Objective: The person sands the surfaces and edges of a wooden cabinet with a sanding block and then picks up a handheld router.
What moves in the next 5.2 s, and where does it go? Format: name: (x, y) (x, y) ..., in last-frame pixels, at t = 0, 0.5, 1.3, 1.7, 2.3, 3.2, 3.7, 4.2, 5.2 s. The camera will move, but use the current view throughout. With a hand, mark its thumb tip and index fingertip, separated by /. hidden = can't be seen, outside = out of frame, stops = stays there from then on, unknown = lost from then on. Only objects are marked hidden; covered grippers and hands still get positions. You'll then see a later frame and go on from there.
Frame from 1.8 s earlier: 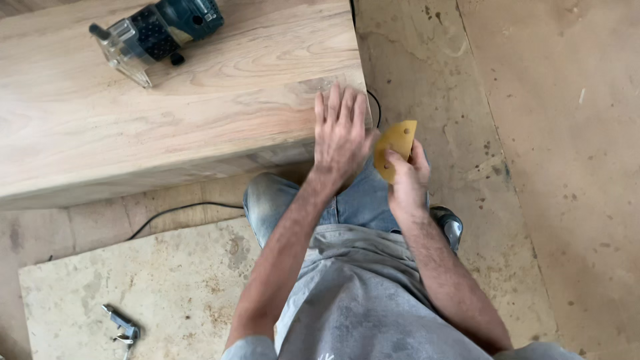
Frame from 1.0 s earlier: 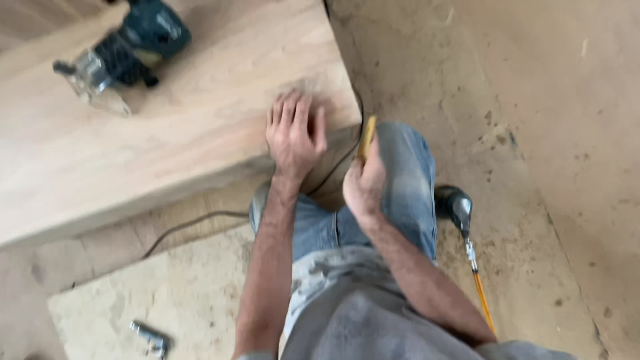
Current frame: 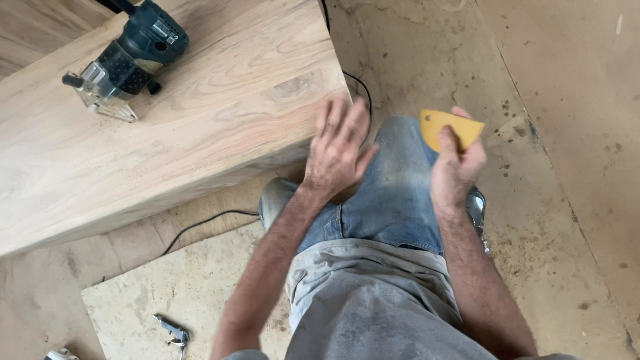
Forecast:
folded yellow sanding disc: (449, 130) (360, 125) (350, 117) (351, 114) (369, 125) (372, 136) (396, 141) (356, 115) (355, 117)
left hand: (372, 140)/(362, 112) (333, 203)/(327, 205) (331, 148)/(322, 122) (327, 152)/(327, 123) (313, 121)/(309, 116) (326, 142)/(302, 117) (346, 93)/(304, 79) (326, 94)/(302, 85) (326, 94)/(306, 84)
right hand: (445, 131)/(458, 113) (359, 134)/(357, 111) (349, 139)/(350, 105) (352, 142)/(352, 109) (370, 138)/(369, 112) (371, 149)/(367, 127) (396, 149)/(391, 129) (358, 134)/(351, 107) (360, 139)/(350, 110)

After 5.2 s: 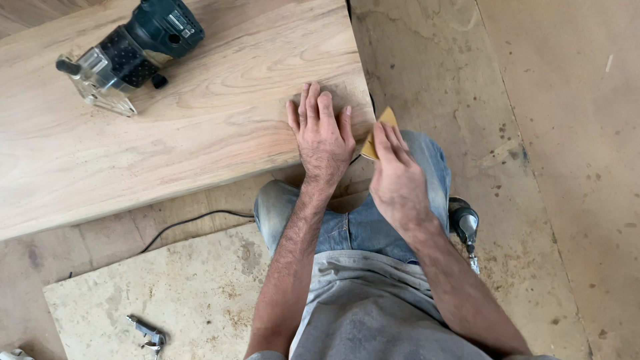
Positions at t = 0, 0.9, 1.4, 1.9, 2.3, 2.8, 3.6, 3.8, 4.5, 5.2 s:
folded yellow sanding disc: (380, 135) (417, 153) (383, 140) (403, 146) (381, 139) (406, 116) (379, 142) (382, 160) (380, 141) (372, 154)
left hand: (350, 107)/(330, 95) (357, 94)/(337, 66) (370, 227)/(358, 233) (361, 217)/(352, 209) (344, 192)/(324, 178) (334, 179)/(323, 173) (330, 170)/(294, 156) (332, 171)/(294, 157) (342, 176)/(299, 153) (340, 179)/(299, 154)
right hand: (382, 158)/(375, 128) (417, 167)/(418, 145) (376, 160)/(382, 133) (392, 155)/(383, 155) (370, 155)/(384, 129) (374, 153)/(384, 124) (367, 160)/(375, 130) (381, 169)/(385, 138) (367, 161)/(381, 131) (368, 165)/(388, 142)

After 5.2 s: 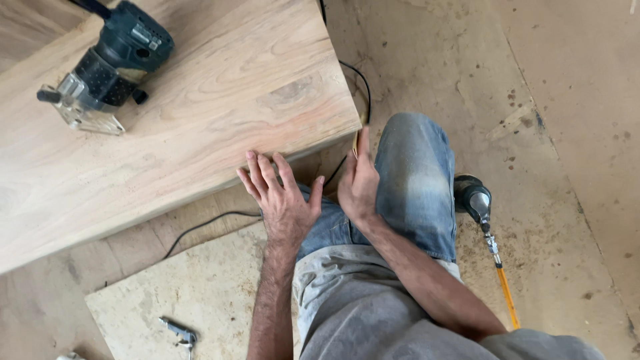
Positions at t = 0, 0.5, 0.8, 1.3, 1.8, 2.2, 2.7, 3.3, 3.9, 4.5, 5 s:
folded yellow sanding disc: (356, 144) (412, 151) (400, 146) (364, 123) (363, 125) (367, 121) (367, 123) (369, 138) (361, 135) stops
left hand: (324, 174)/(278, 153) (368, 108)/(321, 88) (344, 102)/(326, 95) (377, 144)/(362, 108) (359, 142)/(356, 125) (364, 136)/(351, 143) (363, 136)/(350, 143) (352, 142)/(342, 131) (338, 154)/(340, 120) (335, 149)/(338, 137) (334, 149)/(342, 128)
right hand: (353, 156)/(370, 129) (420, 176)/(420, 147) (402, 146)/(414, 117) (370, 119)/(363, 127) (365, 126)/(358, 124) (367, 124)/(363, 119) (365, 126)/(362, 119) (376, 127)/(372, 127) (365, 121)/(362, 116) (368, 122)/(364, 114) (370, 125)/(367, 121)

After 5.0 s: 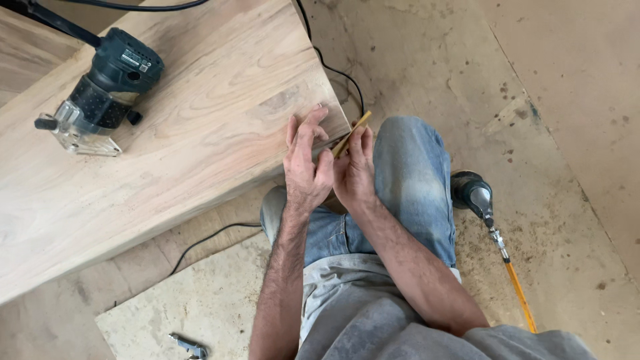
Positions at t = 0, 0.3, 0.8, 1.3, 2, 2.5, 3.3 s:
folded yellow sanding disc: (351, 134) (368, 136) (364, 125) (348, 133) (427, 159) (432, 150) (426, 174)
left hand: (325, 154)/(331, 132) (356, 130)/(333, 127) (308, 119)/(304, 120) (307, 122)/(300, 122) (350, 133)/(335, 119) (339, 136)/(339, 122) (229, 195)/(182, 193)
right hand: (361, 128)/(358, 124) (377, 130)/(372, 128) (359, 139)/(367, 117) (345, 146)/(353, 116) (419, 163)/(428, 139) (430, 162)/(429, 145) (427, 180)/(429, 159)

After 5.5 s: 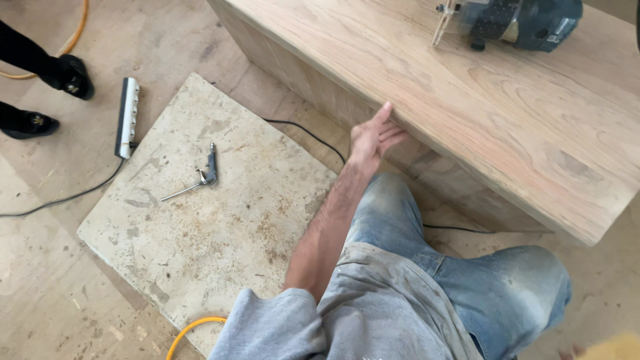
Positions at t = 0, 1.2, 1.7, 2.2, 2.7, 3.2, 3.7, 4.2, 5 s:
folded yellow sanding disc: (615, 350) (392, 138) (420, 155) (418, 153) (464, 188) (519, 225) (514, 225) (530, 232) (532, 236)
left hand: (390, 106)/(391, 121) (383, 129)/(377, 126) (417, 150)/(410, 142) (401, 136)/(399, 130) (453, 173)/(453, 166) (496, 206)/(480, 194) (501, 208)/(494, 199) (510, 214)/(505, 206) (510, 215)/(508, 209)
right hand: (615, 328)/(617, 312) (552, 190)/(571, 180) (566, 191)/(571, 182) (439, 152)/(444, 160) (496, 195)/(501, 200) (547, 228)/(557, 231) (552, 233)/(556, 233) (558, 237)/(565, 238) (557, 241)/(562, 242)

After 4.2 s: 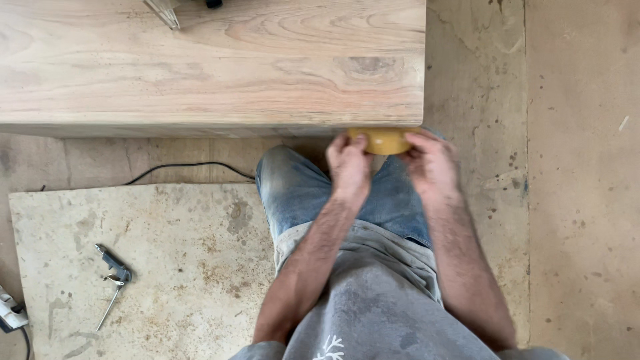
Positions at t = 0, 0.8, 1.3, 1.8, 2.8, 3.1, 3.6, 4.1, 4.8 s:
folded yellow sanding disc: (383, 140) (389, 140) (346, 141) (407, 189) (299, 155) (275, 137) (273, 140) (264, 146) (214, 146)
left hand: (361, 135)/(356, 127) (364, 134)/(361, 128) (321, 134)/(318, 127) (363, 145)/(354, 125) (291, 155)/(288, 144) (257, 137)/(247, 127) (261, 132)/(254, 130) (248, 147)/(247, 142) (201, 144)/(202, 133)
right hand: (401, 131)/(407, 128) (405, 134)/(410, 130) (360, 135)/(365, 131) (418, 190)/(424, 183) (322, 162)/(330, 147) (319, 96)/(321, 84) (297, 119)/(303, 81) (297, 127)/(302, 95) (283, 121)/(288, 94)

